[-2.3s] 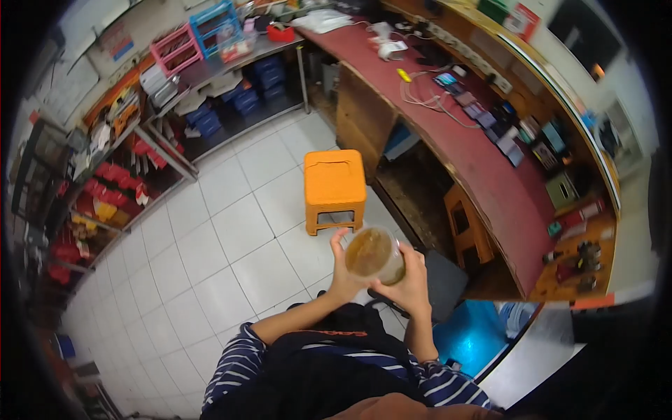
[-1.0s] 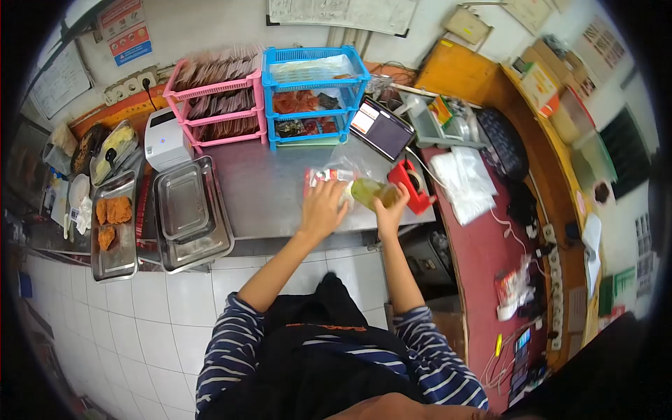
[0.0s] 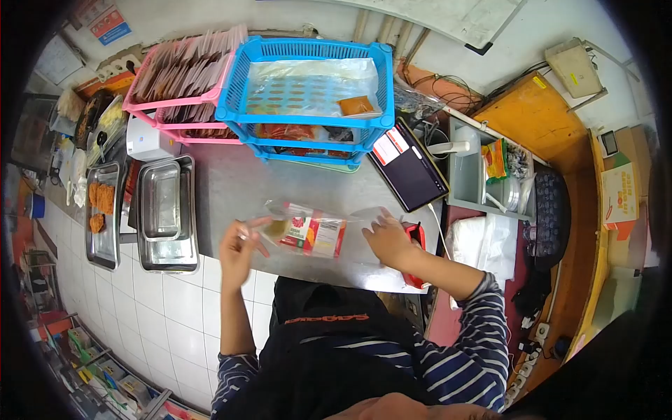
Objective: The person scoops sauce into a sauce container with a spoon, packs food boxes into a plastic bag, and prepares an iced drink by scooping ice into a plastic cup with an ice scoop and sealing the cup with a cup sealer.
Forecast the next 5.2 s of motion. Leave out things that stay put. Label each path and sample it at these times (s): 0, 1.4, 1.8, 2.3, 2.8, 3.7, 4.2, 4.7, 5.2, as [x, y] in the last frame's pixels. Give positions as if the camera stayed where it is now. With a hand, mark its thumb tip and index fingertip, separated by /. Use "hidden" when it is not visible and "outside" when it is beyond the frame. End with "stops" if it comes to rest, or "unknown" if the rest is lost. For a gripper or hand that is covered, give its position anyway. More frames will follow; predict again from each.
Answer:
clear plastic bag with red and white food box: [309, 231] [393, 193] [377, 197] [353, 222] [348, 215] [351, 214] [357, 217] [362, 223] [356, 227]
thin wrapped drinking straw: hidden [435, 122] [478, 182] [341, 238] hidden hidden hidden hidden hidden
left hand: [254, 229]/[246, 236] [310, 233]/[300, 228] [310, 235]/[301, 230] [288, 228]/[279, 233] [357, 245]/[349, 233] [328, 242]/[347, 217] [344, 247]/[360, 226] [353, 242]/[356, 234] [353, 239]/[353, 233]
right hand: [383, 260]/[368, 230] [436, 127]/[440, 129] [491, 181]/[493, 181] [392, 245]/[395, 235] [340, 251]/[363, 212] [345, 236]/[345, 226] [343, 241]/[342, 228] [366, 192]/[372, 173] [373, 205]/[376, 205]

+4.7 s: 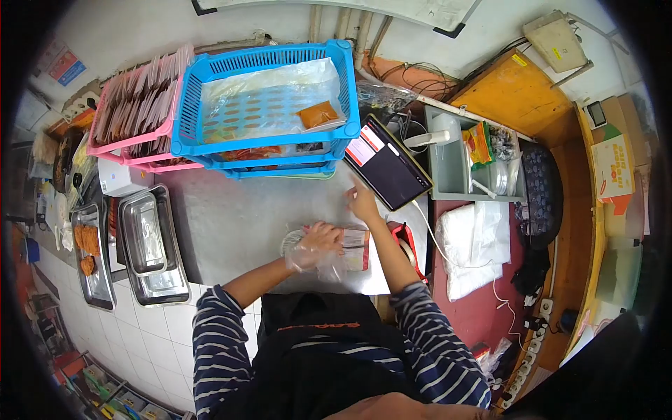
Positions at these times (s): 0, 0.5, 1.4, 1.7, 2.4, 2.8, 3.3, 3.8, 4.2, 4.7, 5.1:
sealed plastic cup of iced drink: [295, 245] [295, 245] [324, 258] [290, 253] [294, 249] stops
clear plastic bag with red and white food box: [336, 250] [332, 255] [281, 247] [302, 224] [336, 244] [336, 242] [330, 240] [336, 241] stops
left hand: [338, 253]/[339, 245] [337, 251]/[337, 244] [304, 243]/[302, 242] [297, 239]/[297, 240] [330, 246]/[327, 238] [328, 240]/[326, 227] [322, 233]/[325, 221] [327, 242]/[321, 234] [324, 251]/[317, 246] [321, 257]/[324, 245] [321, 258]/[324, 244]
right hand: [345, 198]/[349, 178] [354, 211]/[356, 211] [336, 255]/[341, 255] [445, 176]/[441, 176] [452, 175]/[454, 173] [405, 238]/[399, 233] [336, 254]/[334, 249] [328, 249]/[330, 244] [321, 252]/[324, 250] [328, 246]/[329, 242] [333, 236]/[335, 233]

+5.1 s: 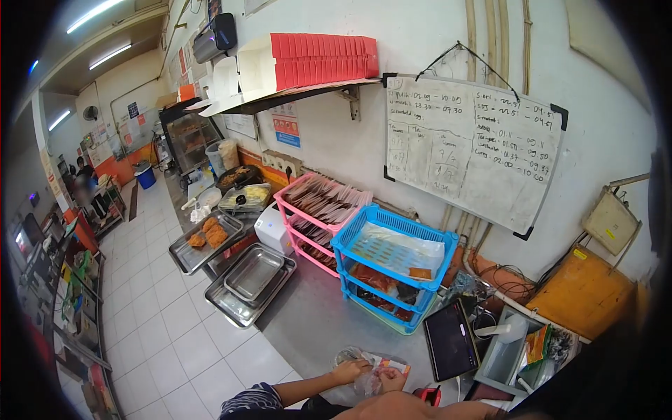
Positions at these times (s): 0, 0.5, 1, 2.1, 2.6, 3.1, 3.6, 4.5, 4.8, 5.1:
sealed plastic cup of iced drink: [348, 359] [348, 359] [348, 359] [348, 359] [346, 368] [345, 378] hidden hidden hidden hidden
clear plastic bag with red and white food box: [379, 374] [378, 374] [381, 366] [381, 375] [382, 372] [367, 396] hidden hidden hidden hidden
left hand: [361, 374]/[371, 367] [360, 373]/[371, 366] [367, 370]/[370, 365] [367, 370]/[371, 365] [363, 365]/[358, 361] [358, 397]/[365, 388] unknown
right hand: [380, 371]/[383, 370] [374, 372]/[377, 372] [385, 359]/[387, 360] [409, 382]/[419, 381] outside outside unknown

